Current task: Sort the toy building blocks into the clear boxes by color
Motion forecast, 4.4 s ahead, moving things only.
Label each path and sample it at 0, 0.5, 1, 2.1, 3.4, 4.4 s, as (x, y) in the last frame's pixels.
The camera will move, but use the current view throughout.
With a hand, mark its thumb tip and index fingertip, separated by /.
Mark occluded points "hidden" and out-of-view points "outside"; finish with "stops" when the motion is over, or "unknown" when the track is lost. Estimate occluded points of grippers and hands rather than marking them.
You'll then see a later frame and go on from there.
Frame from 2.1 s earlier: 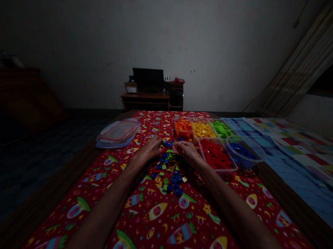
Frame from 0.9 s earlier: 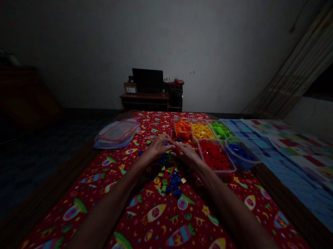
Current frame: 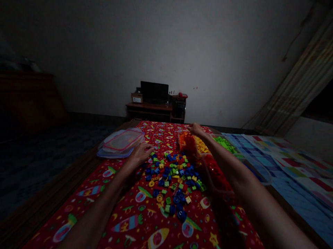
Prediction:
left hand: (154, 148)/(154, 151) (155, 153)/(155, 155) (159, 160)/(159, 153) (171, 168)/(174, 167) (170, 167)/(173, 166) (169, 180)/(174, 181)
right hand: (189, 129)/(190, 131) (185, 129)/(184, 128) (189, 157)/(184, 157) (185, 168)/(183, 166) (190, 156)/(187, 157) (190, 175)/(192, 177)

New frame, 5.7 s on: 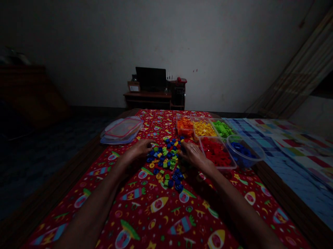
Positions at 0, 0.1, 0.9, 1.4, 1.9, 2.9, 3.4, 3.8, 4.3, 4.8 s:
handful of blue blocks: hidden hidden (172, 148) (176, 147) (228, 128) hidden hidden hidden hidden hidden
left hand: (151, 150)/(157, 146) (152, 148)/(156, 144) (171, 148)/(173, 144) (177, 150)/(177, 146) (169, 145)/(172, 145) (153, 157)/(159, 153) (156, 155)/(161, 151) (157, 156)/(161, 154) (165, 148)/(165, 144) (173, 146)/(174, 145)
right hand: (183, 153)/(181, 150) (181, 152)/(180, 150) (173, 153)/(171, 148) (173, 148)/(175, 149) (222, 128)/(221, 128) (174, 158)/(166, 157) (174, 157)/(170, 154) (164, 160)/(163, 157) (170, 149)/(167, 149) (170, 145)/(171, 146)

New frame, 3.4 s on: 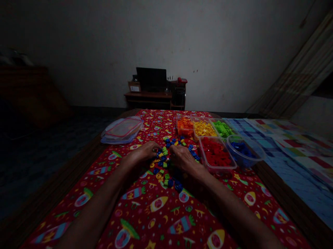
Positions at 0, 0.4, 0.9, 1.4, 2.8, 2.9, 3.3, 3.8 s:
left hand: (156, 155)/(161, 151) (157, 156)/(161, 154) (165, 147)/(165, 144) (173, 146)/(174, 145) (161, 146)/(164, 142) (161, 145)/(164, 140) (168, 144)/(174, 142) (166, 139)/(168, 137)
right hand: (174, 157)/(170, 154) (164, 160)/(163, 156) (170, 149)/(167, 149) (170, 145)/(171, 145) (190, 146)/(186, 140) (190, 150)/(184, 144) (189, 150)/(185, 149) (180, 144)/(178, 143)

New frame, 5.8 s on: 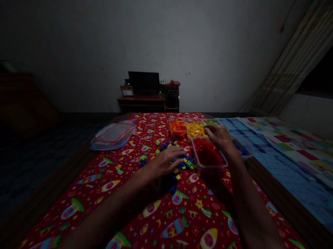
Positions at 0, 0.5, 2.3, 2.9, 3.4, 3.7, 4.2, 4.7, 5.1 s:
pile of mixed toy blocks: (169, 160) (163, 155) (157, 156) stops
handful of blue blocks: hidden hidden hidden (165, 163) (163, 158) (160, 156) (164, 157) (177, 144) (229, 130)
left hand: (182, 163)/(187, 157) (177, 181)/(182, 177) (149, 163)/(154, 159) (161, 166)/(164, 165) (161, 158)/(163, 154) (163, 161)/(163, 151) (154, 147)/(161, 146) (157, 148)/(160, 141) (172, 174)/(179, 167)
right hand: (207, 129)/(204, 130) (185, 154)/(182, 153) unknown

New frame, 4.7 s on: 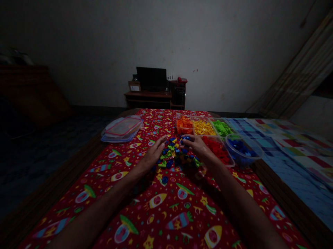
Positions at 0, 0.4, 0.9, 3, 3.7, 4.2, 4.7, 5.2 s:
pile of mixed toy blocks: (173, 154) (173, 154) (171, 153) (169, 148) stops
handful of blue blocks: (185, 140) (238, 130) hidden hidden hidden hidden hidden hidden
handful of blue blocks: hidden hidden hidden hidden hidden (170, 159) (175, 152) (230, 128)
left hand: (164, 143)/(167, 136) (178, 169)/(185, 163) (197, 171)/(199, 167) (168, 166)/(171, 165) (164, 168)/(165, 169) (165, 162)/(166, 161) (171, 157)/(173, 149) (170, 156)/(172, 156)
right hand: (181, 141)/(182, 139) (234, 133)/(231, 129) (233, 126)/(229, 126) (188, 149)/(184, 144) (176, 164)/(170, 159) (172, 159)/(169, 157) (168, 155)/(169, 155) (226, 129)/(223, 129)

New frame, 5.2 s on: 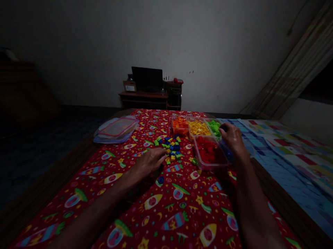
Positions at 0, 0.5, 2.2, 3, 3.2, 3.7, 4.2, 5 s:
pile of mixed toy blocks: (169, 150) (169, 150) (164, 156) (161, 159) stops
green toy blocks: hidden hidden hidden hidden (169, 145) (168, 145) (171, 144) (206, 120)
left hand: (166, 157)/(168, 157) (192, 200)/(201, 190) (161, 149)/(165, 141) (164, 145)/(165, 149) (160, 142)/(163, 142) (160, 143)/(161, 137) (163, 145)/(164, 141) (159, 144)/(157, 138)
right hand: (220, 129)/(218, 129) (214, 126)/(211, 126) (171, 151)/(171, 144) (165, 152)/(162, 146) (169, 148)/(167, 144) (167, 150)/(165, 144) (172, 147)/(168, 142) (204, 121)/(203, 118)

